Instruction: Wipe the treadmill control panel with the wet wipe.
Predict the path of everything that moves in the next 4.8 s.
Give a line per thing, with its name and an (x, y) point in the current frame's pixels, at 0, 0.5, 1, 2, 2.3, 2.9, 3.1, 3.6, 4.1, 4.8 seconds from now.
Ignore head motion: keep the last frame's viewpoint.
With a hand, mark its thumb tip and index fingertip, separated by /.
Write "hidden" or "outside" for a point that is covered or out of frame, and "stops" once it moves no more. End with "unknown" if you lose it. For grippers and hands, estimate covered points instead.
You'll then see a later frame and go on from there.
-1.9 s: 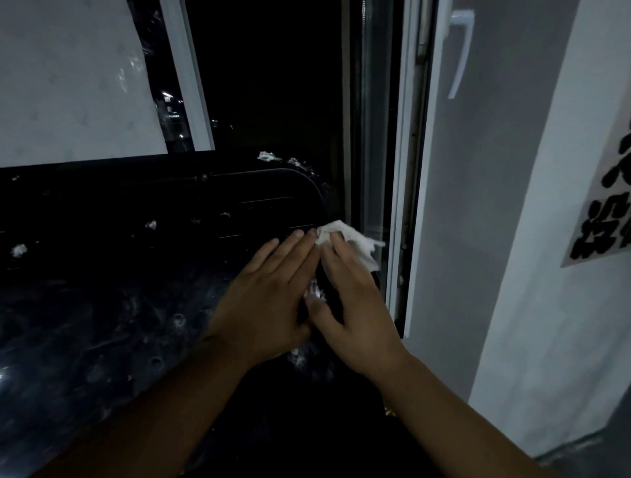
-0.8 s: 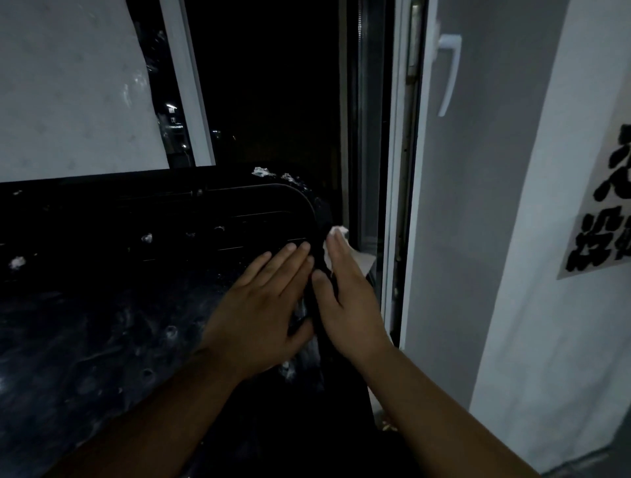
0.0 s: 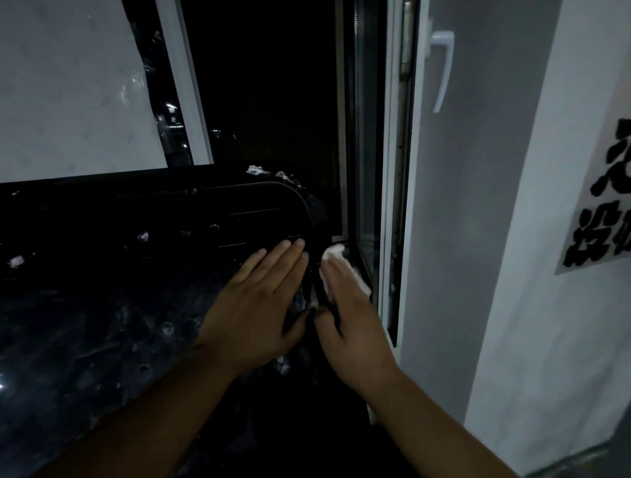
white wet wipe: (342, 270) (341, 261) (339, 258) (316, 198) (311, 184) (305, 185) (304, 176) (303, 172) (280, 161) (260, 158)
left hand: (306, 307)/(298, 252) (300, 301)/(297, 253) (301, 299)/(296, 250) (290, 279)/(278, 227) (289, 273)/(270, 221) (281, 264)/(253, 222) (284, 265)/(256, 218) (250, 235)/(215, 182) (249, 238)/(217, 184) (245, 249)/(200, 181)
right hand: (322, 304)/(324, 254) (309, 300)/(321, 253) (311, 279)/(331, 236) (279, 224)/(301, 179) (279, 210)/(292, 170) (271, 215)/(284, 172) (263, 200)/(279, 161) (273, 195)/(280, 159) (242, 182)/(253, 146) (222, 201)/(228, 159)

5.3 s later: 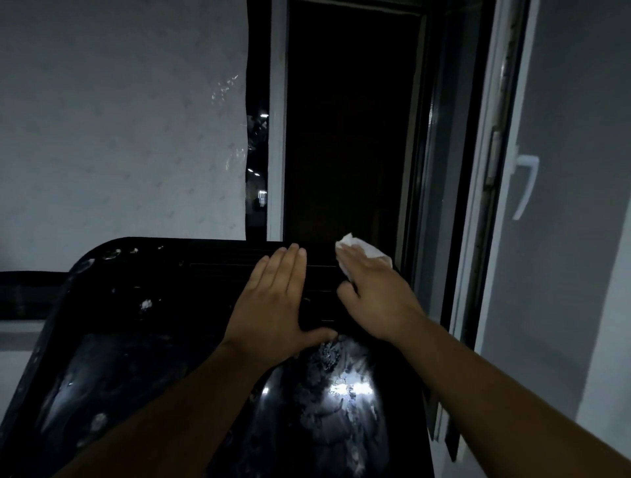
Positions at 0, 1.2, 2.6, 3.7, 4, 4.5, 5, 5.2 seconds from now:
white wet wipe: (362, 255) (325, 319) (363, 407) (373, 401) (376, 401) (345, 471) outside outside
left hand: (334, 330)/(297, 255) (306, 353)/(283, 303) (301, 353)/(289, 312) (290, 430)/(290, 370) (289, 428)/(289, 369) (287, 429)/(286, 369) (294, 465)/(296, 403) (293, 466)/(294, 402)
right hand: (341, 279)/(339, 240) (306, 372)/(295, 319) outside/(336, 405) (340, 455)/(351, 381) (344, 455)/(356, 385) outside/(316, 467) outside outside

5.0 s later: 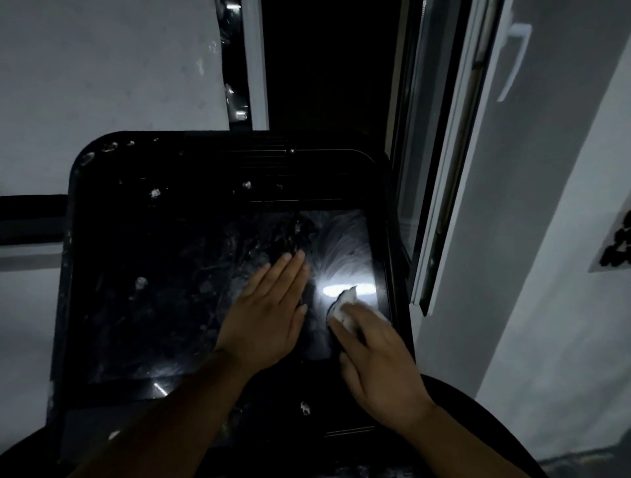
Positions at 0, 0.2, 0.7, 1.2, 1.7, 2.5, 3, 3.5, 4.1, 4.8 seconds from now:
white wet wipe: (351, 310) (359, 309) (352, 302) (366, 302) (363, 324) (369, 378) (353, 418) (335, 393) (340, 380) (340, 328)
left hand: (302, 301)/(299, 262) (301, 302)/(298, 262) (301, 302)/(298, 262) (302, 306)/(298, 267) (307, 316)/(303, 275) (306, 317)/(304, 275) (289, 362)/(289, 319) (280, 372)/(283, 330) (279, 373)/(283, 328) (274, 370)/(263, 301)
right hand: (346, 354)/(334, 317) (345, 347)/(335, 311) (327, 346)/(336, 303) (345, 338)/(355, 299) (342, 369)/(346, 325) (336, 443)/(353, 377) outside/(336, 416) (311, 460)/(317, 393) (310, 434)/(322, 373) (308, 367)/(325, 318)

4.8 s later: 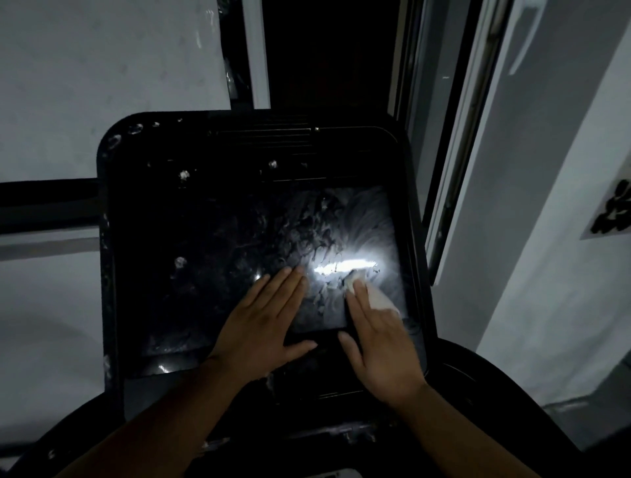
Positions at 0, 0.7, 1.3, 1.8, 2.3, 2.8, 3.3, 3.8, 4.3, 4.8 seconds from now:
white wet wipe: (371, 297) (363, 267) (341, 270) (352, 239) (336, 233) (340, 218) (341, 185) (309, 193) (322, 168) (306, 191)
left hand: (312, 337)/(296, 275) (309, 323)/(288, 253) (309, 317)/(289, 247) (313, 304)/(293, 235) (310, 299)/(292, 230) (306, 276)/(282, 210) (306, 278)/(283, 211) (288, 257)/(265, 195) stops
right hand: (343, 333)/(356, 288) (340, 299)/(347, 259) (320, 313)/(324, 271) (328, 269)/(338, 235) (310, 273)/(320, 234) (322, 254)/(324, 218) (311, 213)/(323, 180) (291, 236)/(292, 197) (298, 199)/(304, 166) (307, 226)/(289, 202)

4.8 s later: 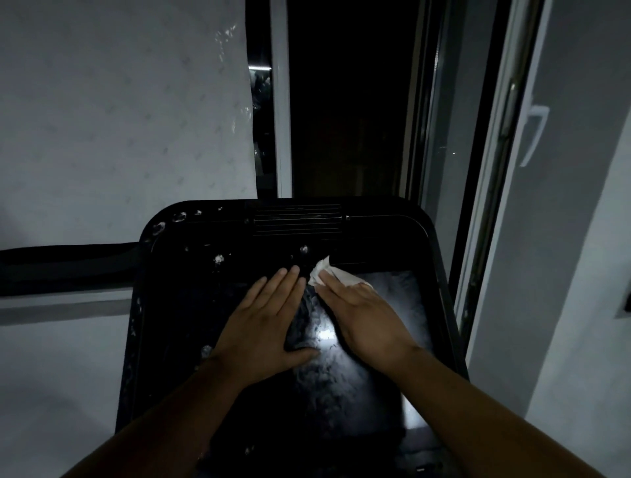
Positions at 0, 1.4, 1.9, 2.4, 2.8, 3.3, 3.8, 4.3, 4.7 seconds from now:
white wet wipe: (336, 277) (350, 265) (336, 266) (355, 274) (354, 289) (351, 304) (367, 314) (347, 400) (356, 413)
left hand: (318, 348)/(298, 278) (325, 338)/(311, 286) (321, 338)/(310, 285) (317, 332)/(308, 282) (316, 338)/(306, 282) (317, 339)/(306, 282) (315, 338)/(305, 285) (305, 370)/(304, 320) (306, 383)/(303, 329)
right hand: (338, 313)/(319, 286) (327, 290)/(332, 268) (314, 295)/(318, 262) (337, 299)/(345, 265) (330, 318)/(339, 283) (334, 340)/(337, 302) (344, 347)/(352, 307) (332, 460)/(328, 397) (343, 468)/(340, 407)

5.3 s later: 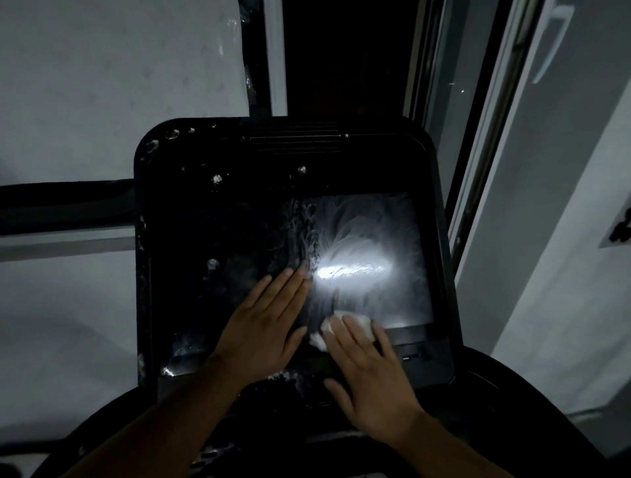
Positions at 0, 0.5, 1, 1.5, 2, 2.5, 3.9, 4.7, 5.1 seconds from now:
white wet wipe: (343, 330) (358, 359) (331, 377) (318, 333) (304, 310) (322, 296) (325, 229) (306, 196) (294, 179)
left hand: (301, 321)/(299, 276) (297, 333)/(295, 288) (291, 344)/(290, 299) (283, 341)/(282, 292) (268, 330)/(263, 283) (261, 308)/(261, 265) (285, 283)/(270, 222) (271, 247)/(267, 205) (267, 236)/(257, 192)
right hand: (328, 379)/(327, 327) (347, 406)/(348, 354) (314, 435)/(318, 375) (299, 371)/(309, 330) (277, 352)/(293, 308) (298, 333)/(307, 292) (306, 254)/(314, 225) (285, 222)/(292, 192) (272, 203)/(283, 175)

